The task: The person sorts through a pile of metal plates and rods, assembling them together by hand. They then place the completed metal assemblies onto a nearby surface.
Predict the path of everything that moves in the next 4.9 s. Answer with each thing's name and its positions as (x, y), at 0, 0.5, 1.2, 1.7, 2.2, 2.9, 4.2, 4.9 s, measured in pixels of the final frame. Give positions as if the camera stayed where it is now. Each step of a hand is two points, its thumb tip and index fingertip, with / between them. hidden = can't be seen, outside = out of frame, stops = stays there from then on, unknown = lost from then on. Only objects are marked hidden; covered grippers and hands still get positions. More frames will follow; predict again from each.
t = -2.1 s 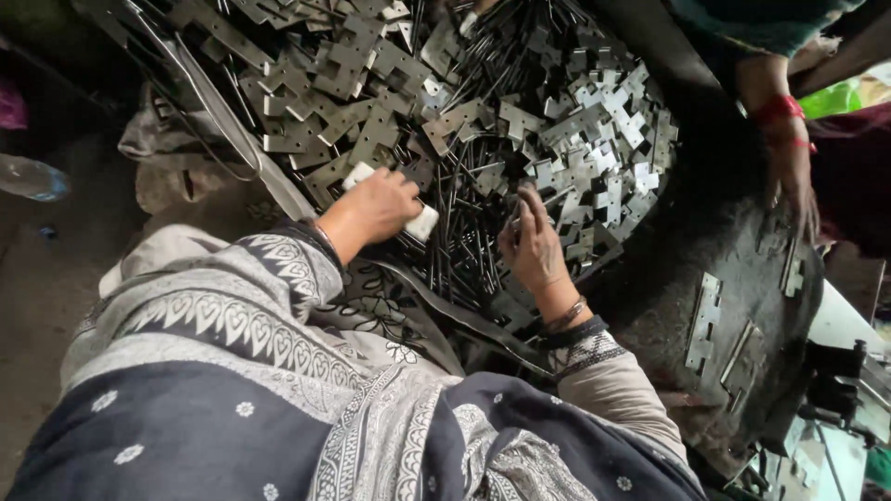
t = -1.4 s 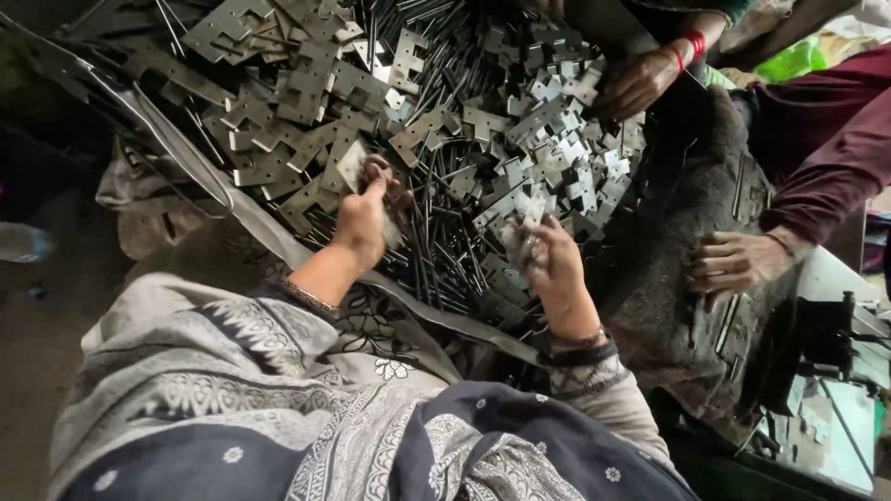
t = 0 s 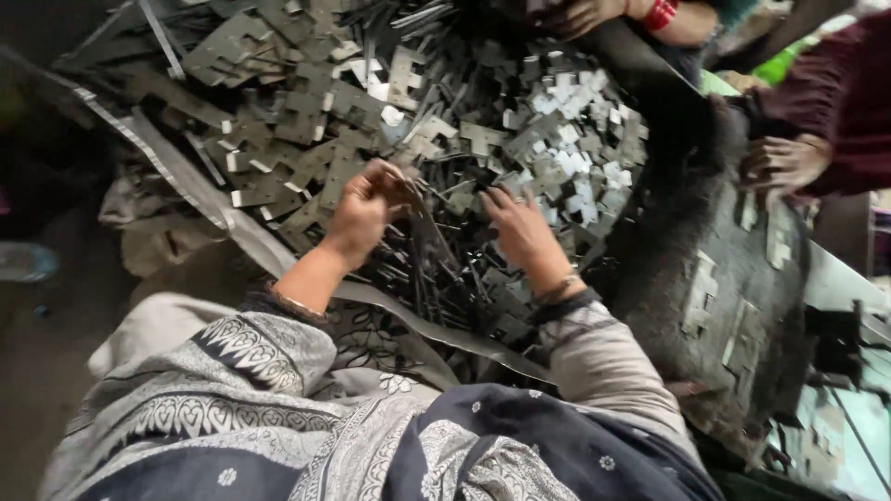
notched steel hinge plate: (422, 216) (373, 190) (360, 200) (385, 284) (521, 290) (687, 275) hidden hidden
silver hinge plate: hidden (498, 264) (496, 294) (499, 266) (528, 290) (691, 278) hidden hidden
notched steel hinge plate: hidden hidden hidden hidden hidden (310, 163) (352, 224) (461, 264)
silver hinge plate: hidden hidden (492, 263) (492, 263) (492, 263) (492, 263) (533, 254) (468, 267)
thin steel rod: hidden hidden (380, 181) (410, 303) (520, 287) hidden hidden hidden
left hand: (397, 172)/(405, 178) (372, 190)/(361, 188) (364, 192)/(360, 183) (396, 255)/(415, 243) (425, 260)/(425, 254) (343, 209)/(343, 182) (361, 195)/(367, 195) (291, 251)/(271, 240)
right hand: (511, 227)/(490, 192) (516, 272)/(510, 262) (519, 310)/(510, 287) (511, 301)/(516, 277) (537, 303)/(520, 273) (665, 276)/(676, 264) (535, 264)/(535, 235) (486, 299)/(469, 259)

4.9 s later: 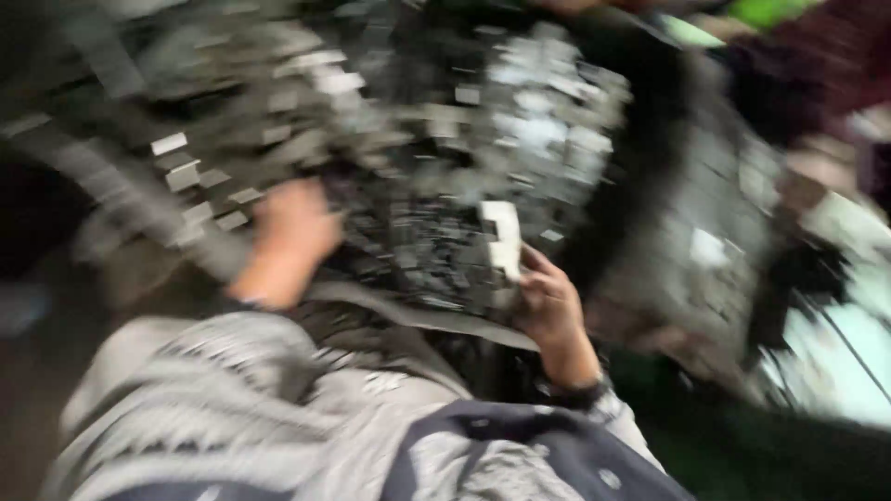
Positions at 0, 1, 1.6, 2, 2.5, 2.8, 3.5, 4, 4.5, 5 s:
notched steel hinge plate: hidden (491, 129) (456, 167) (482, 217) (808, 301) (776, 304) (788, 338) stops
silver hinge plate: hidden (568, 218) (613, 261) (495, 229) (808, 305) (779, 308) (796, 343) stops
notched steel hinge plate: hidden hidden hidden hidden hidden (397, 127) (407, 99) (467, 181) (496, 220) (610, 251)
silver hinge plate: hidden hidden hidden hidden hidden hidden (576, 188) (573, 280) (588, 226) (616, 253)
thin steel rod: hidden hidden hidden hidden hidden hidden hidden hidden (492, 238) (591, 252)
left hand: (335, 215)/(317, 204) (475, 168)/(501, 150) (467, 162)/(473, 160) (498, 219)/(512, 235) (393, 164)/(385, 126) (377, 148)/(371, 144) (416, 127)/(423, 112) (469, 202)/(466, 192) (484, 199)/(504, 196) (475, 192)/(486, 179)
right hand: (520, 277)/(506, 237) (547, 228)/(566, 205) (625, 252)/(619, 230) (498, 276)/(503, 225) (778, 310)/(823, 284) (762, 313)/(771, 297) (554, 230)/(541, 216) (566, 282)/(573, 268) (591, 258)/(597, 242) (605, 277)/(593, 250)

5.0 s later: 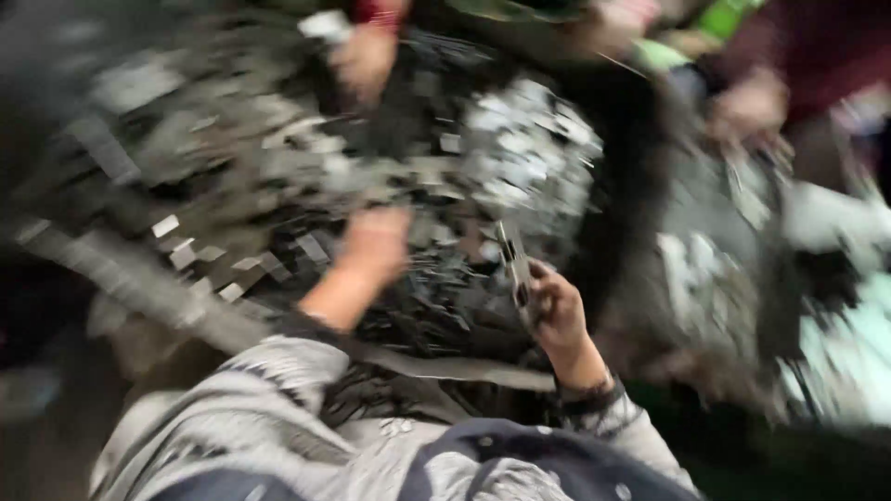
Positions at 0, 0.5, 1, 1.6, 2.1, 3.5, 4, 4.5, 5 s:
notched steel hinge plate: (512, 267) (767, 249) (753, 275) (731, 318) (731, 318) hidden hidden hidden hidden
silver hinge plate: (519, 267) (769, 252) (758, 278) (739, 320) (739, 320) hidden hidden hidden hidden
notched steel hinge plate: hidden (392, 213) (368, 258) (393, 221) (362, 219) (657, 184) hidden hidden hidden
silver hinge plate: hidden hidden hidden (513, 232) (536, 244) (662, 187) hidden hidden hidden
notched steel hinge plate: hidden hidden hidden hidden hidden hidden (269, 227) (362, 275) (316, 245)
silver hinge plate: hidden hidden hidden hidden hidden hidden hidden (515, 286) (540, 249)
thin steel rod: (511, 264) (763, 243) hidden hidden hidden hidden hidden hidden hidden
left hand: (394, 238)/(402, 222) (378, 245)/(384, 228) (355, 287)/(361, 242) (396, 237)/(383, 212) (379, 226)/(388, 222) (270, 289)/(265, 290) (213, 188)/(224, 158) (376, 285)/(384, 278) (307, 215)/(324, 212)
right hand: (530, 285)/(513, 262) (750, 265)/(760, 249) (633, 213)/(634, 201) (514, 247)/(508, 221) (556, 221)/(549, 219) (652, 209)/(672, 175) (486, 276)/(502, 255) (534, 288)/(539, 282) (564, 233)/(571, 225)

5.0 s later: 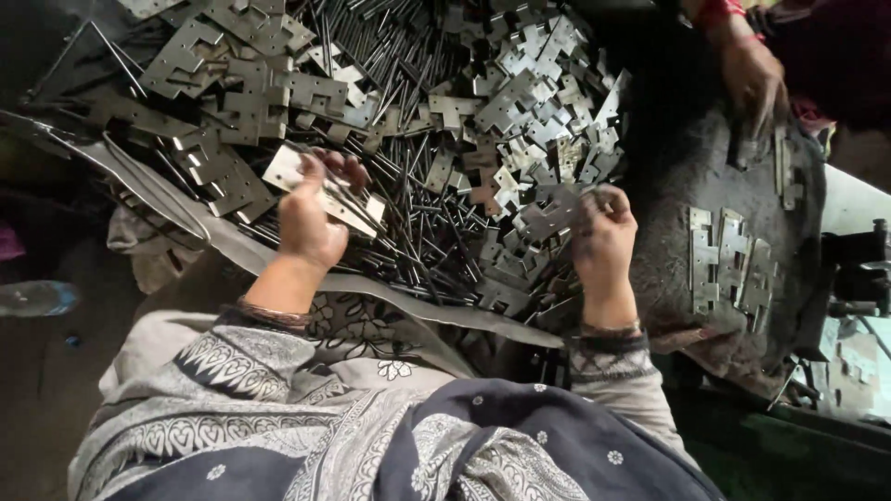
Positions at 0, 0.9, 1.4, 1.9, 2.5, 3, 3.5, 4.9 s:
notched steel hinge plate: (324, 191) (403, 256) (483, 222) (531, 219) (727, 173) hidden hidden hidden
silver hinge plate: (560, 213) (412, 255) (493, 218) (541, 221) (738, 177) hidden hidden hidden
notched steel hinge plate: hidden hidden hidden (229, 89) (411, 250) (385, 218) (380, 232) (394, 244)
thin steel rod: (348, 203) (401, 252) hidden hidden hidden hidden hidden hidden
left hand: (315, 157)/(333, 156) (381, 206)/(420, 229) (276, 145)/(164, 114) (250, 144)/(221, 122) (395, 273)/(396, 227) (374, 229)/(374, 213) (343, 198)/(344, 188) (381, 210)/(404, 198)
right hand: (587, 197)/(596, 189) (427, 286)/(400, 256) (508, 246)/(502, 211) (552, 245)/(549, 210) (717, 202)/(739, 178) (667, 204)/(675, 187) (490, 210)/(505, 189) (490, 236)/(493, 196)

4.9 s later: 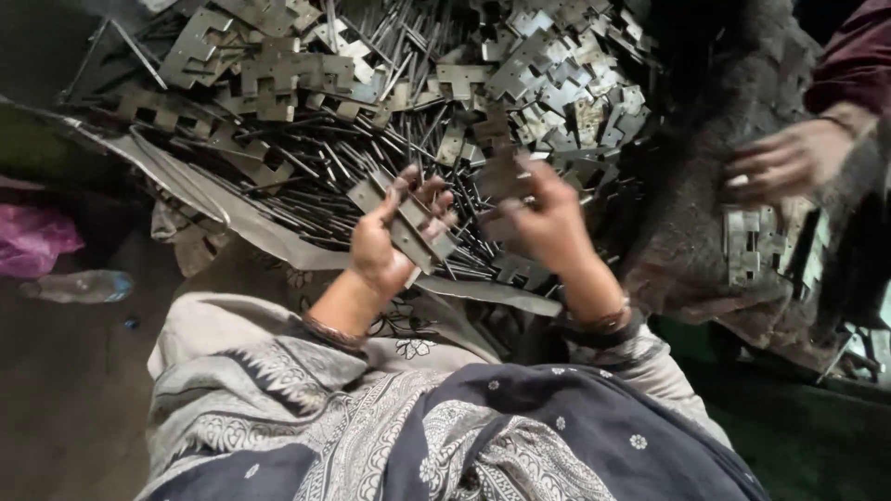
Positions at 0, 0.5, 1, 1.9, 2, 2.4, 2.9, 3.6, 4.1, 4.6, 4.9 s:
notched steel hinge plate: (401, 223) (566, 199) (734, 189) (734, 189) (734, 189) (734, 189) (734, 189) (734, 189) hidden hidden hidden
silver hinge plate: (501, 178) (574, 201) (745, 190) (745, 190) (745, 190) (745, 190) (745, 190) (745, 190) hidden hidden hidden
notched steel hinge plate: hidden (408, 262) (426, 226) (413, 204) (425, 207) (444, 227) (504, 212) (774, 193) hidden hidden hidden
silver hinge plate: hidden hidden hidden (550, 220) (549, 218) (516, 173) (515, 209) (785, 196) hidden hidden hidden
notched steel hinge plate: hidden hidden hidden hidden hidden hidden hidden (371, 180) (400, 241) (439, 225) (400, 195)
silver hinge plate: hidden hidden hidden hidden hidden hidden hidden hidden (550, 162) (638, 139) (493, 167)
thin steel rod: (411, 227) (545, 204) hidden hidden hidden hidden hidden hidden hidden hidden hidden
thin steel rod: hidden hidden hidden hidden hidden (464, 230) (509, 210) hidden hidden hidden hidden
left hand: (391, 189)/(413, 175) (387, 319)/(418, 262) (415, 221)/(426, 213) (429, 218)/(435, 213) (437, 213)/(447, 200) (436, 193)/(458, 183) (326, 181)/(279, 151) (384, 228)/(388, 214) (406, 223)/(360, 165) (450, 218)/(428, 173) (404, 184)/(402, 185)
right hand: (505, 207)/(505, 165) (565, 235)/(549, 207) (622, 185)/(625, 174) (558, 225)/(561, 208) (599, 205)/(593, 194) (515, 210)/(514, 176) (525, 229)/(511, 196) (654, 162)/(659, 135) (542, 176)/(543, 165) (619, 193)/(648, 141) (501, 184)/(502, 157)

